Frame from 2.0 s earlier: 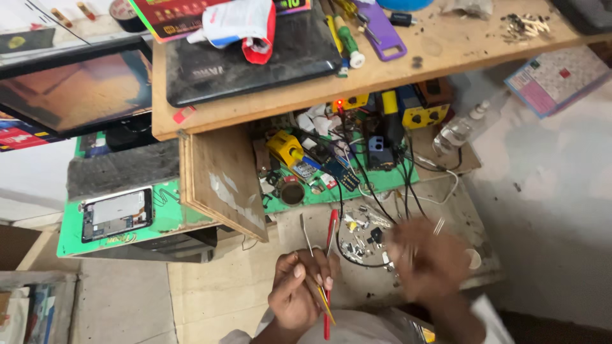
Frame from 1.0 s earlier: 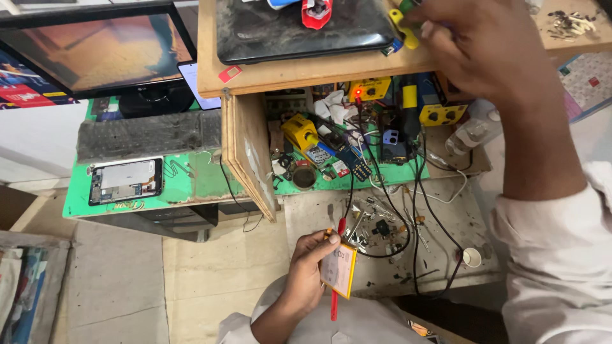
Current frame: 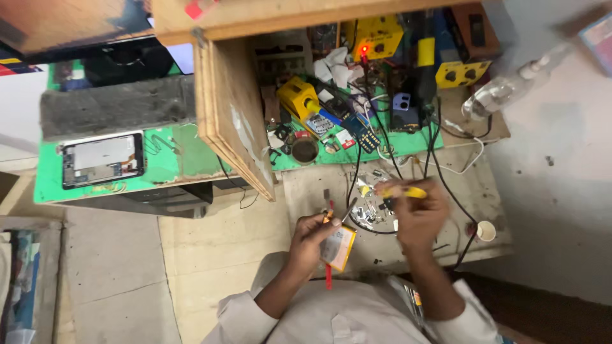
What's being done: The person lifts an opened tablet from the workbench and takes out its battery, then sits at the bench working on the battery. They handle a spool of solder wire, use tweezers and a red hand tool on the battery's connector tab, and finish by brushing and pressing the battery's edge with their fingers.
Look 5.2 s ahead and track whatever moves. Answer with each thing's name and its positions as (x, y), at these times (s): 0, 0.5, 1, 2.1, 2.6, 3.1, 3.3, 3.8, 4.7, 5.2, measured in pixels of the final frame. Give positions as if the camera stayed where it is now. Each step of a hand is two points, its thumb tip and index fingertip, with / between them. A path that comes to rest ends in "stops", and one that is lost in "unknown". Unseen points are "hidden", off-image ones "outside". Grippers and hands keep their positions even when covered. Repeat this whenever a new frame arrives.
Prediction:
yellow-edged phone battery: (338, 247) (335, 259) (346, 286) (326, 268) (322, 269) (324, 270) (322, 271) (322, 266) (319, 264) (280, 262)
red-handled brush: (329, 248) (325, 249) (330, 266) (360, 240) stops
yellow cutter knife: (405, 192) (352, 223) (352, 237) stops
flat metal pry tool: (327, 201) (328, 218) (347, 252) (329, 241) (327, 238) (331, 241) (330, 241) (339, 245) (354, 238) (354, 235)
metal tweezers: (346, 214) (342, 228) (355, 262) (334, 247) (333, 248) (338, 250) (338, 250) (341, 250) (336, 256) (323, 261)
left hand: (337, 224)/(339, 232) (336, 241)/(334, 249) (352, 281)/(351, 277) (336, 254)/(336, 261) (331, 255)/(330, 263) (335, 259)/(332, 266) (333, 259)/(336, 262) (338, 264)/(335, 265) (335, 258)/(346, 244) (276, 246)/(278, 256)
right hand: (398, 187)/(406, 195) (354, 225)/(344, 219) (353, 238)/(351, 223) (360, 222)/(355, 205) (354, 236)/(356, 233) (357, 236)/(361, 231) (365, 239)/(363, 236) (359, 196)/(361, 197) (377, 236)/(377, 231) (379, 235)/(381, 230)

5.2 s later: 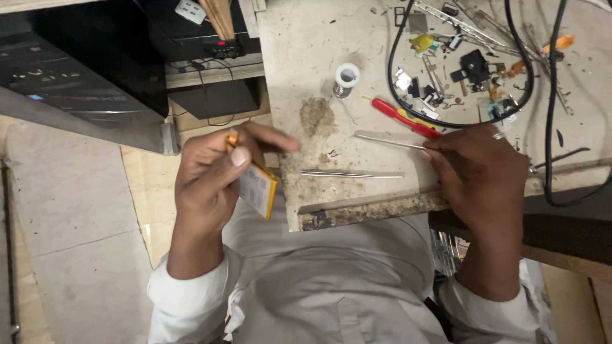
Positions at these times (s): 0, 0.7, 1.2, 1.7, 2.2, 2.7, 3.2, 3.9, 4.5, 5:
yellow-edged phone battery: (254, 186) (264, 205) (283, 205) (296, 214) (352, 223) (362, 235) (328, 218) (350, 216) (364, 219) (373, 223)
flat metal pry tool: (394, 142) (390, 151) (381, 139) (391, 149) stops
metal tweezers: (351, 174) (351, 174) (351, 174) (351, 174) (351, 174) (351, 174) (359, 172) (501, 173) (462, 164) (407, 210)
left hand: (241, 151)/(252, 177) (247, 178)/(266, 193) (276, 179)/(296, 190) (291, 187)/(302, 196) (353, 200)/(360, 212) (368, 206)/(384, 216) (313, 180)/(337, 187) (349, 195)/(363, 188) (365, 200)/(383, 193) (382, 214)/(384, 206)
right hand: (431, 151)/(437, 141) (336, 164)/(337, 153) (362, 140)/(353, 128) (397, 72)/(391, 59) (415, 133)/(417, 122) (469, 131)/(469, 118) (384, 193)/(379, 173) (534, 166)/(536, 178) (466, 151)/(467, 161) (413, 206)/(430, 197)

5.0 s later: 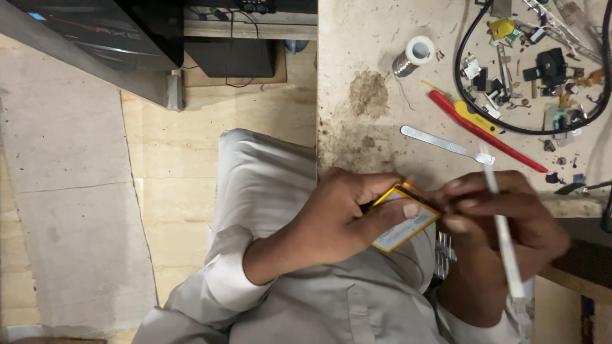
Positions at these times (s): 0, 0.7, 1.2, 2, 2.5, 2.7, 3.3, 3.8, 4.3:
yellow-edged phone battery: (401, 219) (394, 228) (374, 234) (381, 192) (389, 199) (388, 198) (394, 203) (391, 205) (387, 209)
metal tweezers: (501, 222) (482, 225) (532, 231) (493, 195) (495, 193) (495, 194) (504, 209) (488, 214) (486, 211)
left hand: (415, 211)/(416, 202) (405, 187)/(399, 210) (399, 185)/(388, 224) (380, 154)/(415, 197) (405, 191)/(415, 202) (405, 189)/(413, 200) (416, 195)/(406, 213) (413, 197)/(407, 201) (415, 185)/(400, 199)
right hand: (449, 208)/(467, 202) (426, 217)/(454, 222) (488, 223)/(479, 195) (426, 190)/(428, 167) (427, 195)/(429, 182) (429, 194)/(434, 188) (430, 196)/(440, 192) (427, 204)/(433, 194) (433, 198)/(425, 185)

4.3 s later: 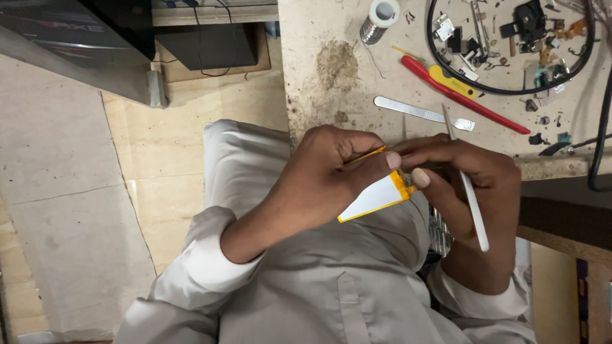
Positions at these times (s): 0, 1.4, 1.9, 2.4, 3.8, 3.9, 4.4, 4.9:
yellow-edged phone battery: (371, 187) (370, 187) (369, 187) (370, 177) (387, 189) (388, 191) (379, 193) (390, 195)
metal tweezers: (465, 179) (450, 179) (448, 183) (503, 183) (493, 206) (492, 206) (492, 203) (490, 201)
left hand: (396, 160)/(384, 175) (396, 156)/(390, 166) (394, 157)/(386, 169) (386, 148)/(377, 167) (400, 186)/(402, 160) (404, 188)/(405, 164) (397, 179)/(399, 161) (409, 189)/(405, 166)
right hand: (416, 172)/(407, 160) (405, 184)/(404, 172) (400, 181)/(407, 174) (452, 163)/(456, 160) (432, 170)/(437, 166) (431, 168)/(439, 162) (431, 169)/(436, 163) (426, 170)/(431, 164)

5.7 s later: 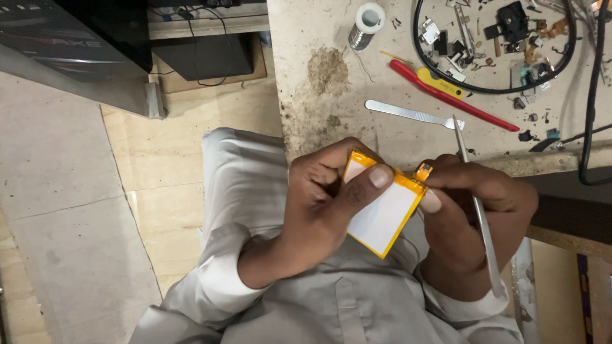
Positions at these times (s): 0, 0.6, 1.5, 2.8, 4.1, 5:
yellow-edged phone battery: (379, 205) (376, 205) (379, 209) (349, 231) (379, 213) (375, 209)
metal tweezers: (479, 206) (493, 206) (495, 207) (491, 199) (488, 191) (493, 193)
left hand: (382, 174)/(385, 186) (388, 195)/(380, 190) (392, 193)/(389, 196) (382, 195)/(409, 235) (384, 193)/(400, 188) (379, 189)/(395, 177)
right hand: (426, 193)/(427, 182) (440, 207)/(430, 205) (438, 206)/(435, 207) (429, 191)/(429, 157) (435, 182)/(432, 164) (417, 172)/(434, 168)

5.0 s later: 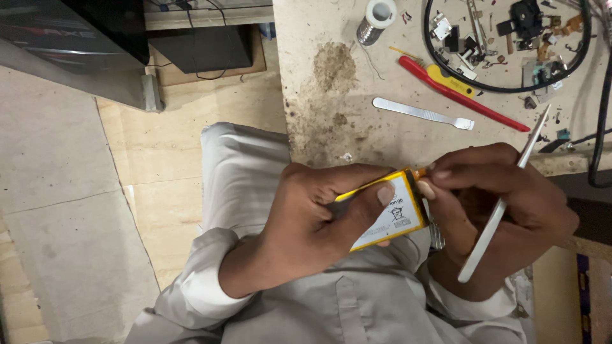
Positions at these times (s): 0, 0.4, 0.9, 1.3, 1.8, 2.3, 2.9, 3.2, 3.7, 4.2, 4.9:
yellow-edged phone battery: (382, 210) (385, 200) (394, 198) (396, 197) (395, 196) (390, 199) (397, 190) (392, 186) (389, 186) (383, 198) (379, 204)
metal tweezers: (504, 196) (490, 199) (494, 195) (483, 199) (466, 207) (477, 203) (448, 205) (436, 203) (428, 202) (460, 201) (525, 217)
left hand: (386, 190)/(402, 178) (383, 200)/(396, 173) (392, 205)/(395, 174) (396, 206)/(398, 171) (398, 205)/(399, 173) (397, 202)/(397, 178) (399, 196)/(396, 166) (395, 192)/(389, 168) (393, 191)/(389, 172) (383, 192)/(395, 170) (384, 180)/(398, 188)
right hand: (424, 172)/(443, 169) (417, 179)/(432, 162) (422, 180)/(434, 170) (420, 179)/(444, 179) (420, 172)/(436, 177) (418, 178)/(435, 176) (420, 165)/(430, 177) (414, 167)/(422, 176) (406, 167)/(423, 170) (414, 170)/(427, 170) (590, 238)/(484, 193)

